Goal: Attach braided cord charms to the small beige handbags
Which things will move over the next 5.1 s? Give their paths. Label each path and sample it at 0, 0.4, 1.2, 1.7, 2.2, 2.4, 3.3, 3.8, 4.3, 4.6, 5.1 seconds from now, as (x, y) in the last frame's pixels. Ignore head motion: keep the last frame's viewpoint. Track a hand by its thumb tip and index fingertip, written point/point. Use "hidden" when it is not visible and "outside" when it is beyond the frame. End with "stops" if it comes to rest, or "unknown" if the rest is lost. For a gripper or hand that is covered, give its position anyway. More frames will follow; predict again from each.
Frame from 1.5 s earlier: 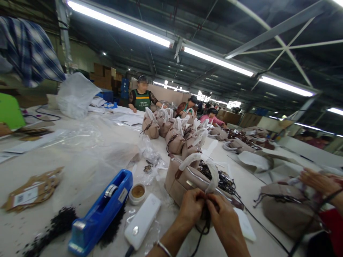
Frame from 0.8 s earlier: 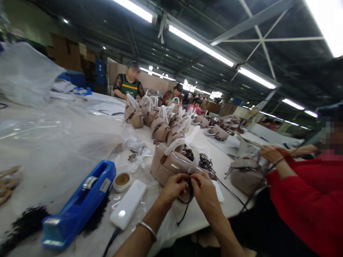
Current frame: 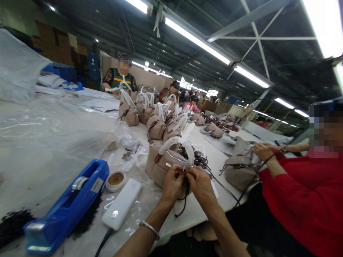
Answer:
small beige handbag with wrapped handles and cord charm: (167, 166) (168, 166) (167, 166) (167, 165) (167, 166) (168, 166) (170, 168) stops
left hand: (184, 175)/(183, 172) (183, 173)/(182, 171) (186, 174)/(180, 170) (184, 174)/(182, 170) (180, 166)/(181, 170) (180, 162)/(181, 165) (193, 184)/(198, 181) (189, 176)/(190, 180) (182, 167)/(181, 169) (181, 166)/(179, 168) (180, 171)/(177, 172)
right hand: (189, 172)/(185, 175) (189, 174)/(185, 176) (189, 173)/(186, 177) (188, 173)/(185, 176) (191, 168)/(189, 167) (191, 168)/(188, 165) (198, 170)/(197, 173) (206, 166)/(205, 168) (196, 172)/(195, 173) (210, 167)/(209, 168) (186, 175)/(185, 172)

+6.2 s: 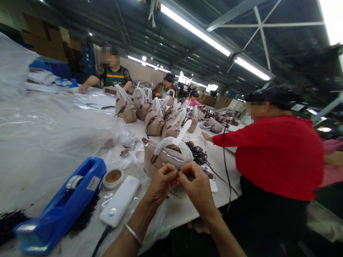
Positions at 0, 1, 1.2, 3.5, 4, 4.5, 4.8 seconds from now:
small beige handbag with wrapped handles and cord charm: (169, 164) (173, 166) (171, 166) (140, 125) stops
small beige handbag with wrapped handles and cord charm: (171, 129) (171, 129) (171, 129) (169, 131) (173, 134) (168, 144) (165, 140)
left hand: (177, 171)/(174, 173) (172, 168)/(172, 173) (173, 180)/(171, 188) unknown
right hand: (181, 173)/(182, 174) (194, 173)/(199, 157) (193, 178)/(193, 166) (170, 114)/(165, 112) (187, 116)/(186, 116) (181, 109)/(181, 108) (178, 112)/(178, 111)

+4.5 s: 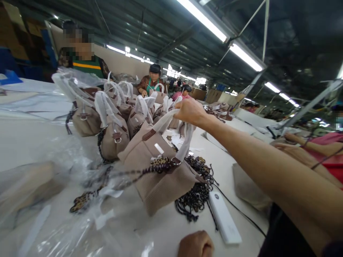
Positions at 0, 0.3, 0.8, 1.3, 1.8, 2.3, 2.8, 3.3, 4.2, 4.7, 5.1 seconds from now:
small beige handbag with wrapped handles and cord charm: (160, 170) (156, 162) (163, 165) (161, 192) stops
right hand: (177, 115)/(177, 113) (172, 120)/(173, 119) (168, 123)/(174, 120) (185, 125)/(187, 131) (203, 240)/(199, 234) outside/(196, 245) outside outside outside outside outside

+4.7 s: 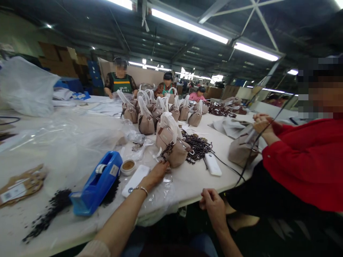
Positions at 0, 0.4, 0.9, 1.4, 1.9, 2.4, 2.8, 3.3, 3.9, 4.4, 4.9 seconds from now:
small beige handbag with wrapped handles and cord charm: (171, 145) (171, 145) (171, 145) (171, 145) (171, 145) (171, 145) (173, 147) (183, 162) (182, 157) (181, 156) (180, 154)
left hand: (168, 170)/(170, 170) (168, 185)/(174, 172) (177, 207)/(178, 210) (181, 204)/(183, 205) (178, 198)/(178, 200) (171, 170)/(173, 171) (168, 174)/(169, 175) (167, 172)/(170, 171) (184, 171)/(183, 167) (183, 168)/(182, 168) (184, 169)/(184, 165)
right hand: (202, 189)/(201, 196) (205, 200)/(203, 208) (207, 211)/(206, 214) (187, 204)/(181, 195) (190, 201)/(188, 205) (199, 166)/(196, 166) (190, 147)/(190, 155) (210, 171)/(209, 175) (220, 178)/(220, 170) (190, 172)/(189, 176) (189, 168)/(188, 171)

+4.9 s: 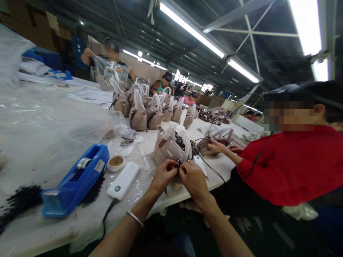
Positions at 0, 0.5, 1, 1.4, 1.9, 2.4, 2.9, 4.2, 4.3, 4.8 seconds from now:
left hand: (177, 170)/(177, 166) (177, 166)/(176, 168) (176, 165)/(177, 167) (178, 168)/(177, 168) (179, 167)/(178, 169) (180, 167)/(178, 168) (179, 166)/(178, 170) (171, 152)/(168, 157) (170, 152)/(167, 157) (178, 166)/(176, 167)

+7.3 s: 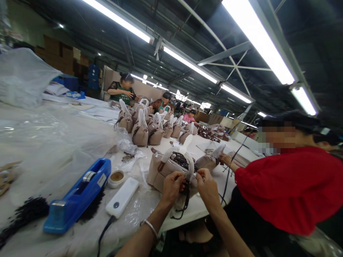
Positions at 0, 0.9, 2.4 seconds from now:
left hand: (185, 176)/(186, 180) (185, 172)/(187, 177) (191, 182)/(188, 183)
right hand: (197, 174)/(195, 173) (192, 176)/(190, 178) (193, 184)/(192, 184)

